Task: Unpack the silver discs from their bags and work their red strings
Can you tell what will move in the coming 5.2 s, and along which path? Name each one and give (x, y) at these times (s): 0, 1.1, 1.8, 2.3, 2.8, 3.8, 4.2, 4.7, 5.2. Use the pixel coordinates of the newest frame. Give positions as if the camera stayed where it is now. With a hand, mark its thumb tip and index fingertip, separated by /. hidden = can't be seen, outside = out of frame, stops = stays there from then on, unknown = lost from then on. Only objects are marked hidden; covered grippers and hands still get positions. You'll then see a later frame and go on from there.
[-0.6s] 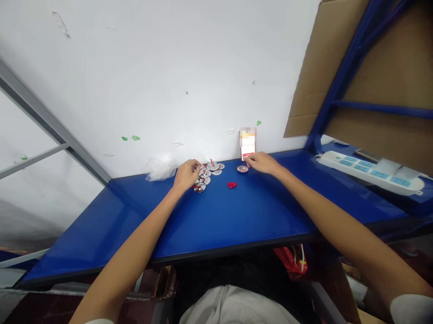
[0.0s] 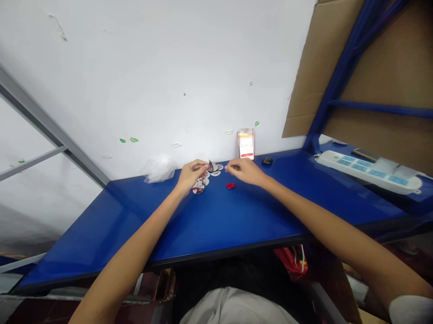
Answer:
silver disc: (210, 167) (216, 173) (213, 172) (220, 174) (243, 167) (238, 169) (238, 169) hidden hidden
silver disc: hidden hidden hidden hidden hidden hidden (195, 175) (215, 169) (219, 173)
red string: (210, 166) (224, 167) (230, 185) hidden hidden hidden hidden hidden hidden
left hand: (210, 166)/(209, 167) (219, 171)/(215, 174) (215, 170)/(212, 172) (221, 173)/(220, 174) (210, 168)/(210, 170) (195, 169)/(197, 170) (198, 175)/(199, 175) (215, 169)/(213, 169) (223, 174)/(224, 170)
right hand: (226, 169)/(227, 174) (227, 168)/(225, 166) (229, 177)/(230, 178) (224, 175)/(227, 179) (246, 164)/(251, 169) (241, 169)/(247, 172) (243, 160)/(245, 164) (220, 174)/(216, 171) (223, 178)/(221, 175)

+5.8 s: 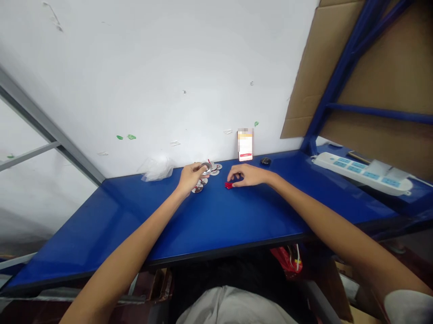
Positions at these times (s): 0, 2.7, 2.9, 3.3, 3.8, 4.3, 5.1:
silver disc: (205, 170) (237, 169) (237, 169) hidden hidden hidden hidden
silver disc: hidden hidden (195, 164) (211, 166) (213, 168) (207, 168) (206, 169)
red string: hidden hidden hidden (211, 163) (214, 168) (220, 173) (228, 182)
left hand: (209, 166)/(208, 170) (200, 170)/(203, 170) (199, 162)/(200, 163) (209, 161)/(208, 164) (213, 165)/(215, 168) (207, 168)/(205, 168) (206, 170)/(206, 170)

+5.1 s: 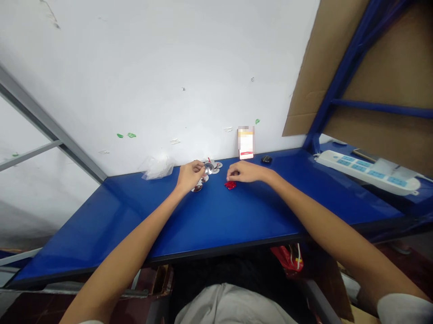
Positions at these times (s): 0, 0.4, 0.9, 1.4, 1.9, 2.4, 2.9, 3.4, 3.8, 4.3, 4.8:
silver disc: (206, 167) (218, 171) (238, 167) (238, 167) hidden hidden hidden hidden hidden hidden hidden
red string: hidden hidden hidden hidden (210, 164) (217, 172) (227, 171) (229, 180) (226, 178) (230, 183) hidden
left hand: (206, 169)/(206, 168) (218, 170)/(216, 171) (203, 165)/(205, 166) (199, 170)/(200, 170) (210, 167)/(209, 168) (216, 172)/(216, 175) (209, 167)/(207, 171) (210, 170)/(208, 174) (209, 169)/(208, 174) (209, 171)/(209, 174) (213, 170)/(214, 173)
right hand: (228, 180)/(228, 181) (223, 170)/(224, 172) (243, 166)/(248, 169) (240, 164)/(247, 168) (220, 171)/(220, 172) (219, 176)/(220, 177) (228, 173)/(231, 175) (234, 181)/(230, 181) (229, 179)/(227, 179) (232, 182)/(229, 184) (222, 174)/(220, 175)

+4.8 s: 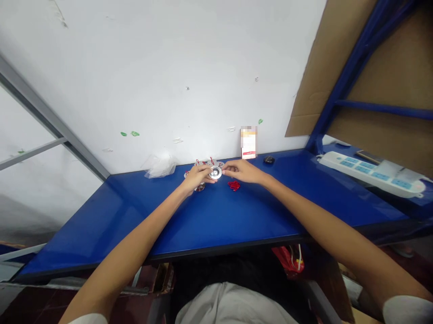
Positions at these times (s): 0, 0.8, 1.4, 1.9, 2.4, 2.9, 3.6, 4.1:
silver disc: (215, 172) (241, 167) hidden hidden hidden hidden hidden hidden
silver disc: hidden hidden (209, 175) (218, 168) (212, 170) (212, 169) (239, 164) (241, 166)
red string: hidden hidden (208, 177) (219, 168) (221, 170) (233, 183) hidden hidden
left hand: (216, 169)/(216, 172) (206, 177)/(206, 178) (209, 177)/(209, 178) (218, 168)/(218, 166) (216, 170)/(215, 170) (213, 169)/(213, 170) (203, 160)/(205, 163) (196, 161)/(199, 163)
right hand: (224, 173)/(222, 174) (243, 163)/(249, 169) (222, 174)/(227, 178) (220, 173)/(220, 171) (227, 175)/(224, 172) (233, 178)/(233, 177) (242, 162)/(247, 167) (243, 159)/(250, 167)

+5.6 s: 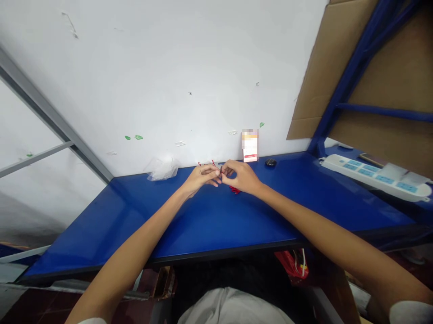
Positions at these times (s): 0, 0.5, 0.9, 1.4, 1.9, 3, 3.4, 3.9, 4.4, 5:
silver disc: (220, 174) (211, 176) (214, 177) (225, 172) (242, 169) hidden hidden hidden hidden hidden
silver disc: hidden hidden hidden hidden hidden (219, 172) (212, 176) (218, 176) (243, 168) (242, 170)
red string: (221, 175) (232, 181) hidden hidden hidden hidden hidden hidden hidden hidden
red string: hidden hidden hidden hidden hidden (221, 172) (231, 177) hidden hidden hidden
left hand: (221, 174)/(221, 175) (214, 173)/(213, 174) (218, 172)/(217, 174) (223, 171)/(223, 171) (202, 168)/(203, 169) (222, 172)/(220, 174) (216, 171)/(213, 176) (219, 173)/(218, 175) (215, 168)/(216, 171) (218, 180)/(221, 170)
right hand: (223, 177)/(222, 176) (234, 181)/(233, 180) (240, 179)/(237, 180) (230, 170)/(233, 173) (245, 162)/(250, 166) (224, 178)/(223, 179) (232, 176)/(237, 180) (232, 172)/(238, 173) (246, 164)/(250, 169) (240, 164)/(246, 171)

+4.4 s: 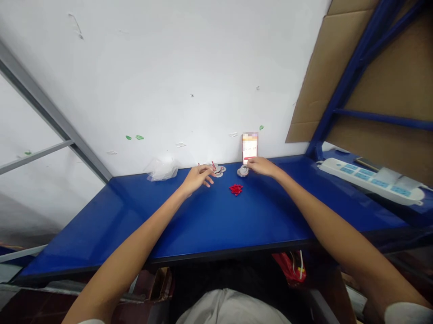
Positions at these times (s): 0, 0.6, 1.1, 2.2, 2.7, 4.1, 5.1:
silver disc: hidden hidden hidden (221, 172) (213, 171) (242, 171) hidden
silver disc: hidden hidden hidden hidden hidden (195, 170) (217, 171)
red string: hidden hidden hidden (223, 171) (230, 180) hidden hidden
left hand: (215, 169)/(216, 172) (218, 181)/(221, 171) (219, 178)/(217, 168) (223, 175)/(223, 169) (211, 173)/(213, 170) (195, 168)/(197, 167) (218, 173)/(215, 171)
right hand: (245, 166)/(249, 171) (239, 166)/(245, 173) (237, 167)/(244, 174) (225, 174)/(223, 174) (232, 180)/(231, 179) (245, 169)/(251, 174) (222, 175)/(219, 173)

